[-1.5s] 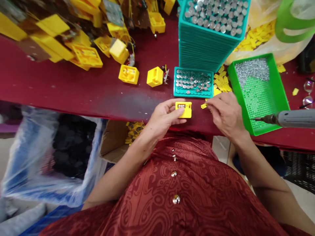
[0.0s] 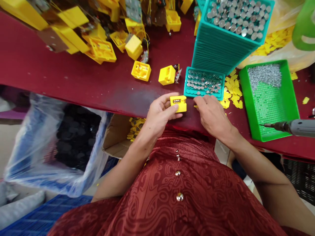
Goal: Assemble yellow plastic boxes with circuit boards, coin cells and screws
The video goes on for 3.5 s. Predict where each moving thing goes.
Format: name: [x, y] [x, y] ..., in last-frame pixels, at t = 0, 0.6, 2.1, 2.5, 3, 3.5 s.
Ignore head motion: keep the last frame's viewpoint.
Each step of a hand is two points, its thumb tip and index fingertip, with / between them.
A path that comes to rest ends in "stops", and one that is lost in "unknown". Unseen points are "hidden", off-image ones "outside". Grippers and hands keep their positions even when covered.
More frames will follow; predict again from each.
yellow plastic box: [179, 104] [187, 105] [196, 114] [207, 109] [223, 118] [230, 118]
small yellow battery cover: [196, 107] [202, 101] [196, 111] hidden hidden hidden
grey electric screwdriver: [298, 128] [298, 128] [298, 128] [298, 128] outside outside
left hand: [181, 106]/[179, 95] [190, 107]/[186, 96] [202, 119]/[199, 107] [215, 114]/[205, 101] [236, 124]/[220, 110] [243, 125]/[227, 110]
right hand: [201, 106]/[194, 108] [204, 101]/[201, 101] [195, 114]/[198, 109] outside outside outside

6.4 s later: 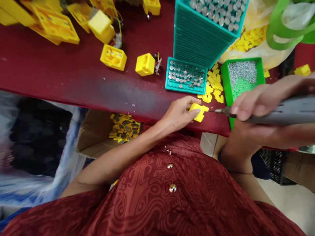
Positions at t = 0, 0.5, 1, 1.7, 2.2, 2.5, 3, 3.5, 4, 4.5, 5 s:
yellow plastic box: [198, 112] [110, 130] hidden hidden hidden hidden hidden hidden hidden hidden hidden
yellow plastic box with wires: [145, 64] [145, 64] [145, 64] [137, 64] [120, 41] [131, 95] [148, 91] [154, 99] [164, 108] [164, 106] [161, 103]
small grey wired circuit board: [158, 64] [158, 64] [158, 64] [151, 58] [145, 52] [154, 89] [153, 73] [161, 88] [166, 96] [164, 89] [163, 88]
left hand: [199, 112]/[201, 106] [115, 128]/[116, 126] [106, 91]/[111, 92] [141, 72]/[140, 57] [130, 53]/[124, 56] [135, 84]/[141, 99] [146, 85]/[158, 89] [163, 92]/[158, 98] [163, 97]/[171, 107] [167, 100]/[168, 102] [165, 97]/[167, 102]

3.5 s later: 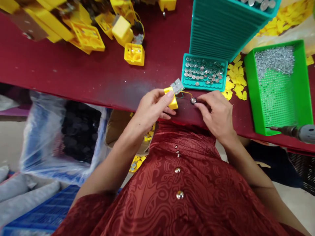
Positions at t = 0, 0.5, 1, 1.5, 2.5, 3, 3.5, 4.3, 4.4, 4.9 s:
yellow plastic box with wires: [171, 98] [181, 107] [181, 105] [178, 102] [185, 105] [186, 106] [186, 105] [189, 109] [189, 113] [179, 112]
small grey wired circuit board: [177, 87] [183, 94] [182, 88] [180, 86] [188, 85] [189, 86] [195, 90] [200, 91] [200, 93] [188, 87]
left hand: [179, 90]/[173, 97] [180, 95]/[187, 105] [184, 99]/[184, 101] [183, 96]/[183, 101] [191, 104]/[190, 96] [193, 106]/[191, 99] [197, 107]/[191, 97] [205, 114]/[195, 102] [204, 119]/[196, 105] [196, 119]/[187, 106]
right hand: [198, 101]/[195, 100] [200, 101]/[197, 103] [188, 101]/[192, 102] [196, 99]/[194, 102] [192, 108]/[187, 108] [193, 109]/[187, 109] [193, 111]/[188, 106] [211, 96]/[204, 98] [214, 89]/[203, 105] [190, 86]/[195, 92]

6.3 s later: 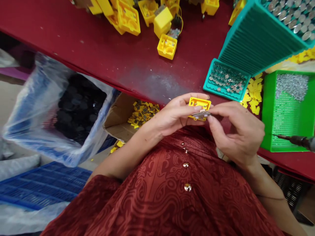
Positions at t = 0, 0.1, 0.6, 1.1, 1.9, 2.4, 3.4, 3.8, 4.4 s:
grey electric screwdriver: [304, 142] [304, 142] [304, 142] [304, 142] [304, 142] [304, 142] outside outside outside
yellow plastic box with wires: [199, 108] [199, 109] [200, 110] [199, 109] [205, 115] [223, 112] [250, 121] [244, 120] [250, 121]
small grey wired circuit board: [201, 115] [203, 112] [201, 113] [201, 111] [205, 115] [223, 112] [249, 122] [244, 121] [250, 122]
left hand: [203, 110]/[206, 98] [197, 114]/[207, 97] [204, 122]/[207, 100] [206, 120]/[206, 100] [215, 113]/[209, 101] [237, 114]/[227, 100] [268, 127]/[247, 112] [258, 123]/[245, 110] [267, 126]/[249, 112]
right hand: [210, 116]/[201, 118] [211, 113]/[205, 115] [210, 113]/[200, 114] [208, 110]/[203, 110] [213, 113]/[207, 117] outside outside outside outside

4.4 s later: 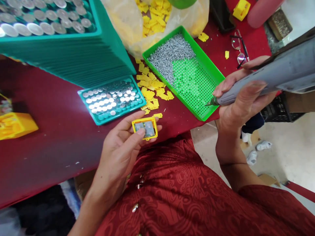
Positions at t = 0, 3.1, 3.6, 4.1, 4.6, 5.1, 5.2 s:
yellow plastic box with wires: [145, 128] [159, 137] [133, 134] [101, 150] [91, 145] [98, 142] [97, 142]
small grey wired circuit board: [146, 128] [159, 137] [133, 134] [95, 151] hidden hidden hidden
left hand: [156, 124]/[147, 113] [161, 140]/[164, 136] [133, 136]/[133, 119] [100, 152]/[107, 127] [78, 142]/[97, 134] [86, 143]/[99, 126] [83, 145]/[98, 127]

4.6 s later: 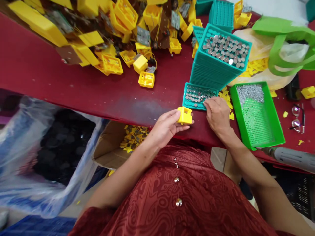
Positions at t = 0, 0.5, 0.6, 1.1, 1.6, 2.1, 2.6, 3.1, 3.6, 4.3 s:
yellow plastic box with wires: [185, 116] [184, 117] [183, 116] [187, 117] [174, 115] [180, 115] [185, 115] [188, 120] [193, 122] [193, 122]
left hand: [187, 111]/[188, 112] [187, 114]/[186, 108] [186, 114]/[186, 108] [188, 112]/[189, 108] [179, 111]/[179, 108] [184, 116]/[180, 106] [189, 120]/[186, 108] [195, 120]/[193, 113] stops
right hand: [205, 103]/[201, 106] [186, 113]/[185, 114] [186, 112]/[185, 114] [189, 111]/[193, 111] [198, 102]/[197, 104] [191, 109]/[190, 111] [188, 116]/[189, 120] [196, 115]/[201, 112] [201, 118]/[200, 120] [201, 122]/[195, 123]

